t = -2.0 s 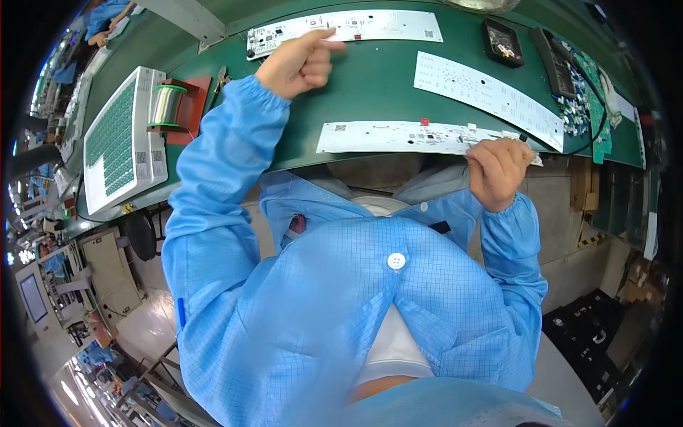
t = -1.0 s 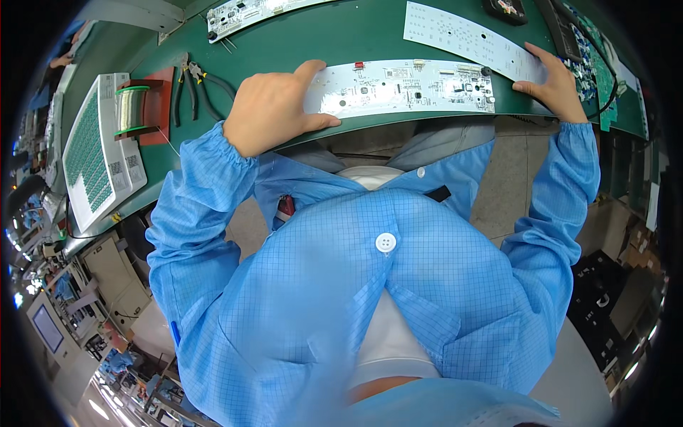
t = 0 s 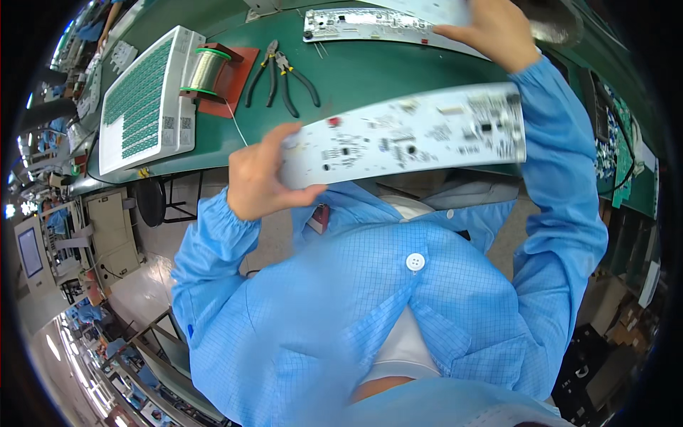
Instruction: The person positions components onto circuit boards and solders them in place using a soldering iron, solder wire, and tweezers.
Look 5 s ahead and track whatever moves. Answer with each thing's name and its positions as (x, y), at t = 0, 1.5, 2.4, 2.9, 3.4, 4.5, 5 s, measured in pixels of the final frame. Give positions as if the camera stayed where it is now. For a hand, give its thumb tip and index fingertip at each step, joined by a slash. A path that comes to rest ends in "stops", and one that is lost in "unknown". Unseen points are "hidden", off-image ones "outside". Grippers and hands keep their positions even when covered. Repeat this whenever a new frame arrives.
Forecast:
white circuit board with components and red connector: (403, 135) (435, 12) (463, 103) (437, 107) stops
left hand: (315, 185)/(296, 122) (387, 105)/(321, 56) (310, 95)/(320, 82) (366, 69)/(381, 55) (381, 68)/(395, 54) (324, 64)/(315, 53) (300, 42)/(299, 23)
right hand: (444, 31)/(469, 6) (420, 75)/(429, 33) (486, 115)/(483, 105) (467, 144)/(460, 150) (473, 114)/(469, 106) (387, 59)/(390, 55) (431, 64)/(422, 51)

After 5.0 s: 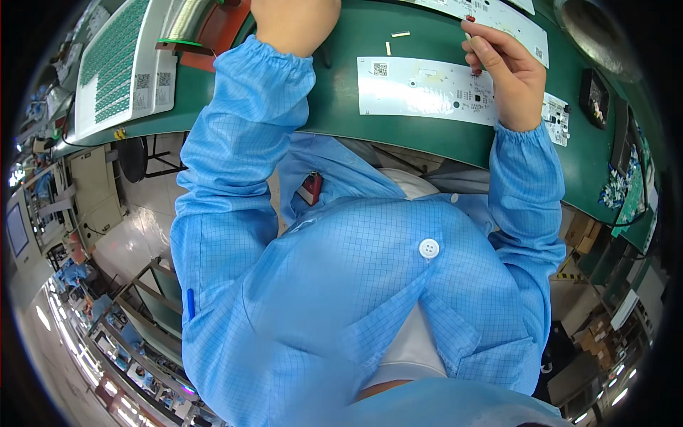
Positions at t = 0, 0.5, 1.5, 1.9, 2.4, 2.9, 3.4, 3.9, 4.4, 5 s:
small white connector strip: (468, 37) hidden hidden (481, 44) (481, 44) (481, 44) (481, 44) (481, 44) (482, 51) (465, 59)
solder wire strand from spool: hidden hidden (229, 82) (305, 156) (324, 161) (217, 144) (210, 128) (202, 124) (207, 115) (218, 102)
left hand: outside outside (246, 127)/(258, 109) (291, 145)/(286, 130) (284, 162)/(279, 145) (403, 155)/(407, 137) (406, 146)/(402, 142) (393, 120)/(383, 107) (398, 118)/(388, 107) (413, 116)/(396, 109)
right hand: (476, 45)/(466, 27) (470, 43)/(467, 28) (486, 39)/(494, 18) (338, 207)/(323, 187) (499, 176)/(495, 167) (458, 155)/(456, 147) (449, 134)/(443, 123) (490, 50)/(489, 42) (491, 61)/(491, 52) (479, 71)/(472, 57)

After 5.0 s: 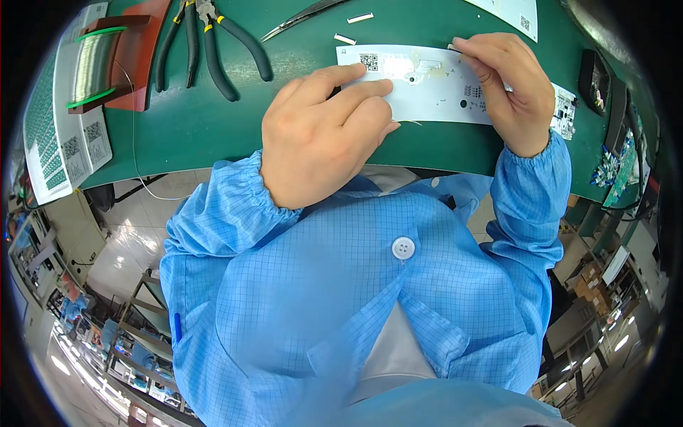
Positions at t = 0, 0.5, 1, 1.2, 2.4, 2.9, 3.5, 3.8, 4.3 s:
white circuit board with components and red connector: (467, 90) (467, 90) (467, 90) (467, 90) (467, 90) (456, 90) (482, 92) stops
small white connector strip: (452, 47) (427, 68) (424, 62) (427, 63) (429, 64) (437, 66) stops
black metal tweezers: (309, 13) (309, 13) (309, 13) (309, 13) (309, 13) outside outside (323, 5) (323, 20)
solder wire strand from spool: (141, 179) (140, 177) (139, 176) (139, 175) (134, 129) stops
short piece of solder wire: (412, 123) (412, 125) (409, 125) (410, 125) hidden outside stops
left hand: (384, 121)/(363, 120) (382, 122)/(360, 121) (381, 122)/(359, 122) (381, 122)/(359, 122) outside (303, 29)/outside (362, 13)/outside (362, 28)/(355, 10) (372, 39)/(366, 22)
right hand: (468, 58)/(460, 42) (448, 72)/(432, 56) (445, 72)/(436, 55) (449, 72)/(440, 55) (445, 69)/(441, 58) (459, 68)/(459, 49) (635, 163)/(632, 160) (636, 140)/(633, 140) (634, 132)/(631, 136)

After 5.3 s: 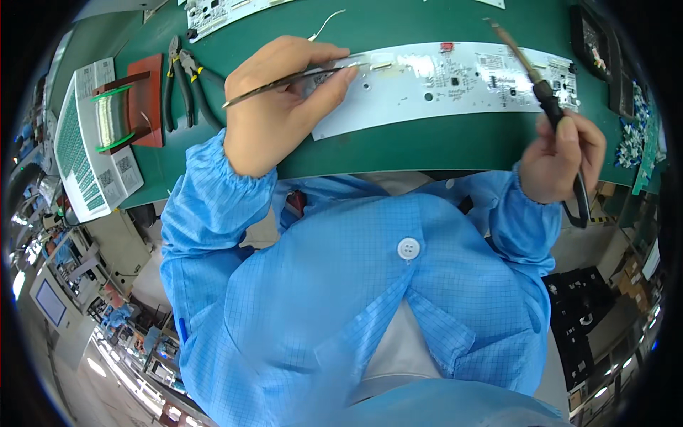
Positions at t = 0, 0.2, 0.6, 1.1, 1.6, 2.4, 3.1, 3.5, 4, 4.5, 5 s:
black metal tweezers: (293, 79) (300, 81) (299, 86) (300, 77) (311, 84) (310, 96) (313, 104) (312, 109) (314, 110) (324, 115) (321, 120)
black-handled soldering iron: (546, 98) (547, 97) (620, 110) (621, 102) (581, 89) (578, 82) (578, 81) (577, 81) (576, 80) (553, 94) (479, 131)
left hand: (350, 75)/(340, 54) (357, 77)/(350, 55) (351, 82)/(348, 58) (356, 75)/(354, 51) (361, 82)/(362, 58) (357, 87)/(362, 64) (357, 87)/(365, 64) (356, 88)/(363, 66) (360, 88)/(368, 65) (359, 90)/(364, 66) (358, 89)/(362, 66)
right hand: (566, 123)/(567, 111) (572, 112)/(558, 94) (612, 128)/(624, 131) (616, 105)/(624, 109) (575, 98)/(589, 94) (577, 94)/(591, 94) (572, 94)/(590, 93) (574, 92)/(591, 91) (579, 95)/(591, 93) (558, 120)/(575, 117) (480, 158)/(502, 136)

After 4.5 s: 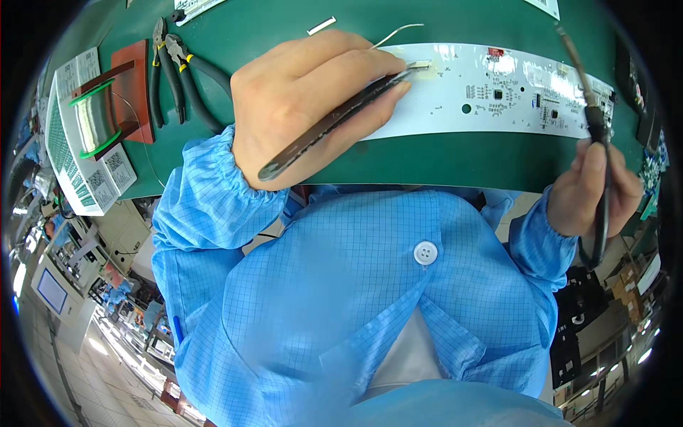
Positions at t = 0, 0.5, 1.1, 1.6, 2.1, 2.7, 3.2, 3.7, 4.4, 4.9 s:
black metal tweezers: (339, 116) (336, 123) (329, 114) (335, 117) (336, 119) (334, 119) (332, 121) (330, 123) (329, 118) (307, 108)
black-handled soldering iron: (598, 130) (519, 165) (515, 156) (512, 156) (510, 155) (510, 154) (512, 153) (512, 154) (523, 148) (527, 147)
left hand: (384, 89)/(393, 63) (382, 88)/(391, 62) (386, 87)/(401, 62) (388, 88)/(398, 63) (382, 84)/(393, 61) (380, 86)/(394, 61) (379, 88)/(392, 63) (382, 88)/(393, 61) (384, 88)/(394, 62) (372, 85)/(380, 57)
right hand: (593, 153)/(611, 155) (510, 184)/(540, 171) (504, 171)/(534, 160) (502, 173)/(531, 160) (498, 170)/(526, 159) (500, 169)/(528, 159) (503, 169)/(531, 157) (502, 168)/(529, 157) (509, 165)/(543, 151) (515, 166)/(550, 152)

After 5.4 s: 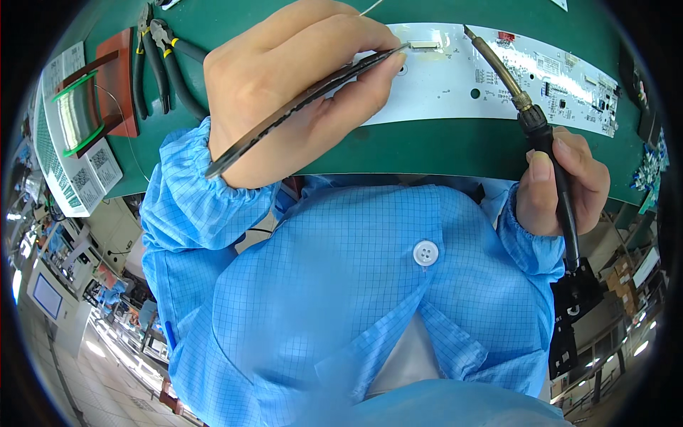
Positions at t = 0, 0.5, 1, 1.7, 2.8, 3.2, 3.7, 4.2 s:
black metal tweezers: (305, 99) (273, 8) (229, 8) hidden (245, 13) stops
black-handled soldering iron: (540, 137) (548, 137) (553, 136) (553, 134) (429, 171) (425, 163) (423, 164) (432, 166)
short piece of solder wire: (372, 6) hidden hidden hidden (393, 40) (398, 40) (392, 36) (395, 48)
left hand: (393, 62)/(404, 39) (293, 35)/(283, 3) (283, 37)/(271, 9) (252, 11)/outside (357, 57)/(355, 50) (367, 55)/(364, 46) (362, 44)/(356, 29) (357, 63)/(367, 51)
right hand: (527, 156)/(562, 144) (534, 157)/(569, 145) (542, 158)/(575, 146) (547, 155)/(571, 143) (413, 174)/(425, 171) (415, 171)/(414, 166) (417, 178)/(414, 172) (424, 175)/(421, 171)

